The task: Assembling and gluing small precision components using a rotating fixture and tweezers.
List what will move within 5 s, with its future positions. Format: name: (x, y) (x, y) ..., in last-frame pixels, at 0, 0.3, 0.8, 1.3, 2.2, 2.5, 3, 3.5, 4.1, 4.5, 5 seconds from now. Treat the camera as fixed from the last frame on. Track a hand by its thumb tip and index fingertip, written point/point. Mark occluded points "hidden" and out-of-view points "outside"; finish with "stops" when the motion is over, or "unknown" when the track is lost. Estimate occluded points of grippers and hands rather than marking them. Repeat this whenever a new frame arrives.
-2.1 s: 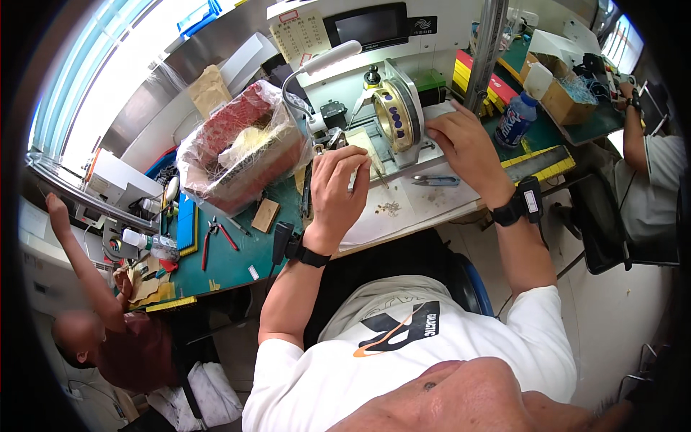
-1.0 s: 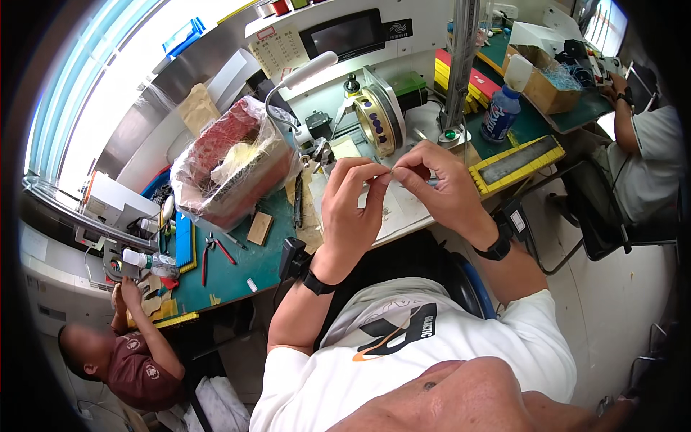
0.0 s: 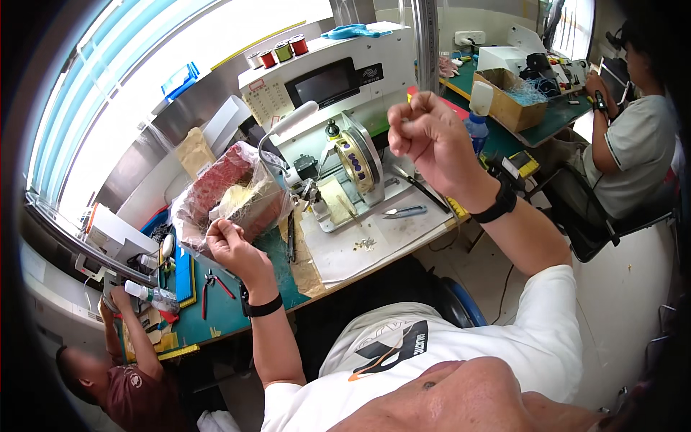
long thin translucent rod: (308, 175) (311, 97) (303, 119) (318, 220) (344, 208) (392, 198) (485, 180) (490, 228) (478, 222) (386, 234) (376, 241)
left hand: (220, 219)/(224, 219) (208, 237)/(212, 238) (220, 228)/(222, 228) (322, 224)/(314, 219) (334, 209)/(328, 207) (352, 197)/(353, 189) (455, 238)/(460, 216) (457, 289)/(464, 271) (440, 274)/(443, 264) (366, 239)/(365, 235) (366, 248)/(366, 244)
right hand: (406, 121)/(412, 106) outside outside (346, 239)/(341, 227) (364, 215)/(363, 203) (380, 198)/(380, 190) (519, 129)/(517, 117) (516, 191)/(518, 191) (511, 192)/(515, 184) (406, 245)/(400, 228) (386, 253)/(379, 242)

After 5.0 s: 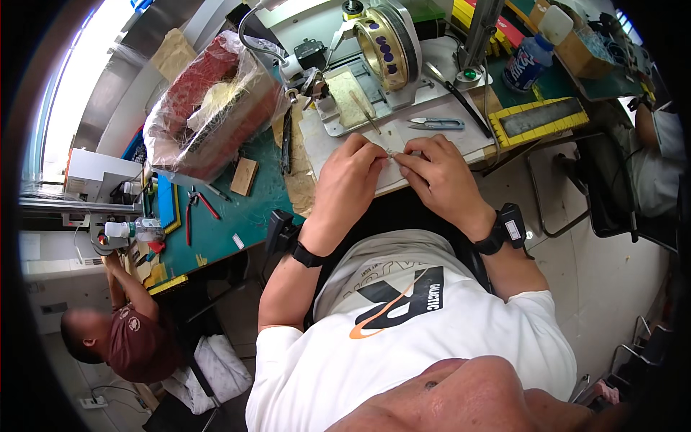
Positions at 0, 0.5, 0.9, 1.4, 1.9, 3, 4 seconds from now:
long thin translucent rod: (395, 154) (393, 152) (391, 144) (389, 141) (389, 131) (324, 67) (310, 82)
left hand: (381, 161)/(383, 156) (374, 153)/(376, 151) (371, 147)/(369, 145) (372, 146)/(373, 142) (375, 132)/(372, 132) (317, 68)/(311, 65) (279, 86)/(283, 87)
right hand: (406, 171)/(399, 156) (407, 166)/(402, 153) (400, 151)/(399, 140) (395, 142)/(398, 137) (391, 130)/(390, 138) (324, 67)/(327, 75) (324, 65)/(333, 71)

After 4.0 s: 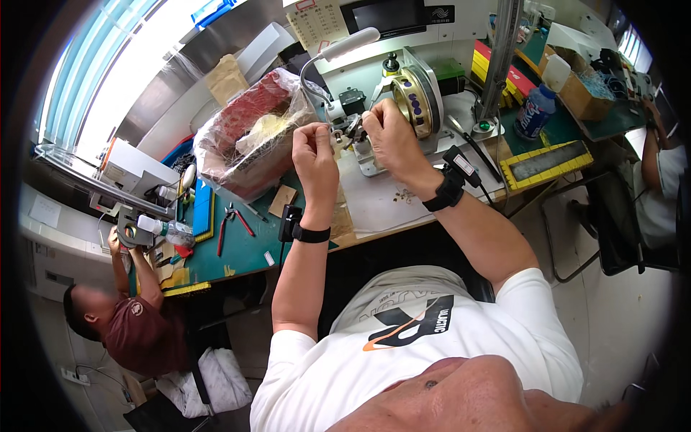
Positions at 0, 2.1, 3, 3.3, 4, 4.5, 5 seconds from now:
long thin translucent rod: (350, 126) hidden (416, 166) (419, 176) (393, 101) (423, 96) (442, 93)
left hand: (323, 127)/(326, 128) (435, 202)/(438, 198) (387, 165)/(385, 159) (404, 177)/(405, 170) (344, 122)/(343, 113) (402, 109)/(400, 99) (344, 117)/(338, 118)
right hand: (363, 113)/(370, 119) (446, 203)/(454, 174) (436, 170)/(436, 175) (424, 170)/(428, 158) (422, 100)/(417, 100) (416, 99)/(407, 94) (499, 75)/(503, 74)

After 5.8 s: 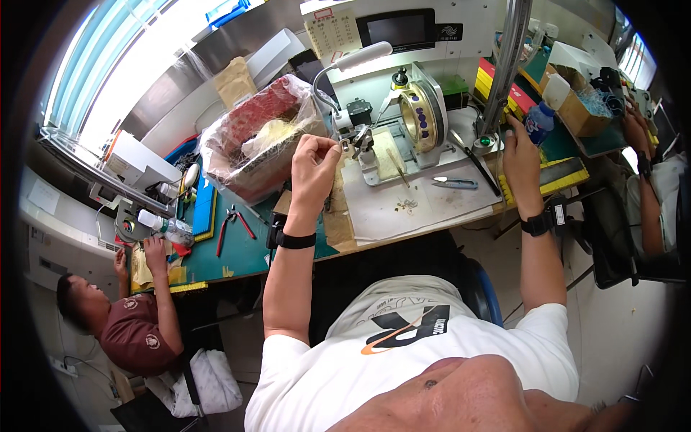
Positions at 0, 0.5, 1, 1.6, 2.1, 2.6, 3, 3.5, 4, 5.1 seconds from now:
left hand: (338, 146)/(337, 148) (344, 123)/(360, 111) (356, 113)/(360, 116) (355, 129)/(365, 119) (368, 135)/(366, 133) (371, 137)/(369, 134) (371, 137)/(370, 134) (373, 138)/(372, 135) (374, 138)/(374, 134) (364, 139)/(364, 134)
right hand: (509, 129)/(506, 118) (498, 150)/(488, 134) (497, 151)/(493, 135) (400, 182)/(411, 177) (410, 179)/(413, 171) (406, 182)/(409, 171) (485, 130)/(499, 125) (502, 137)/(496, 124) (500, 146)/(489, 136) (495, 147)/(487, 137)

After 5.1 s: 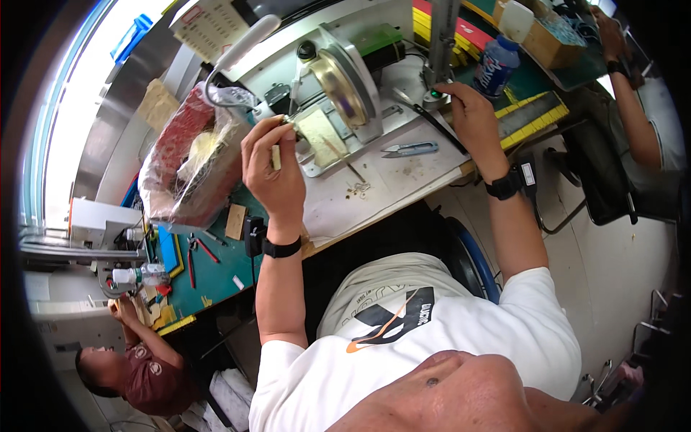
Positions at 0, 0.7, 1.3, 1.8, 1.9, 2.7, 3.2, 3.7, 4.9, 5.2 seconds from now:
blue thread snips: (410, 149) (410, 149) (410, 149) (410, 149) (410, 149) (410, 149) (407, 149) (390, 157) (317, 137) (396, 148)
long thin translucent rod: hidden hidden hidden hidden hidden hidden (366, 100) hidden (361, 97) (259, 103)
left hand: (290, 130)/(288, 125) (282, 133)/(280, 126) (283, 133)/(281, 126) (284, 133)/(282, 127) (285, 132)/(283, 126) (294, 129)/(291, 124) (288, 123)/(284, 124) (280, 124)/(275, 116) (286, 125)/(285, 126) (203, 133)/(194, 129)
right hand: (453, 95)/(441, 86) (448, 99)/(438, 89) (450, 101)/(437, 88) (451, 100)/(438, 88) (451, 100)/(439, 87) (459, 87)/(458, 71) (418, 153)/(415, 142) (389, 158)/(375, 162) (319, 124)/(319, 149) (384, 154)/(386, 141)

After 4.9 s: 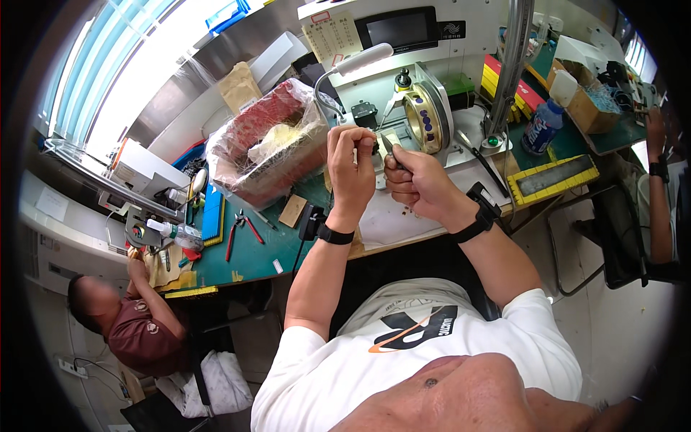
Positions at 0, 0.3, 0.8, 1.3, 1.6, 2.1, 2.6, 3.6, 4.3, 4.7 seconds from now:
white glue bottle: (563, 87) (563, 87) (563, 87) (563, 87) (563, 87) (563, 87) (563, 87) (563, 87) (530, 165) (468, 172)
blue thread snips: (392, 154) (452, 181) (456, 182) (462, 183) (466, 184) (466, 184) (466, 184) (466, 184) (466, 184) hidden
long thin translucent rod: (434, 131) (348, 112) (356, 122) (365, 133) (370, 140) (370, 142) (367, 145) (436, 170) (437, 170) (420, 177)
left hand: (367, 137)/(367, 138) (293, 121)/(285, 115) (357, 170)/(373, 159) (397, 251)/(403, 223) (329, 146)/(330, 142) (360, 151)/(369, 159) (344, 152)/(344, 160) (404, 172)/(399, 171) stops
right hand: (395, 145)/(390, 165) (440, 183)/(444, 174) (422, 192)/(416, 182) (422, 194)/(414, 186) (395, 169)/(393, 149) (379, 128)/(379, 134) (383, 131)/(382, 137) (567, 88)/(584, 94) (528, 170)/(533, 147) (452, 178)/(470, 159)

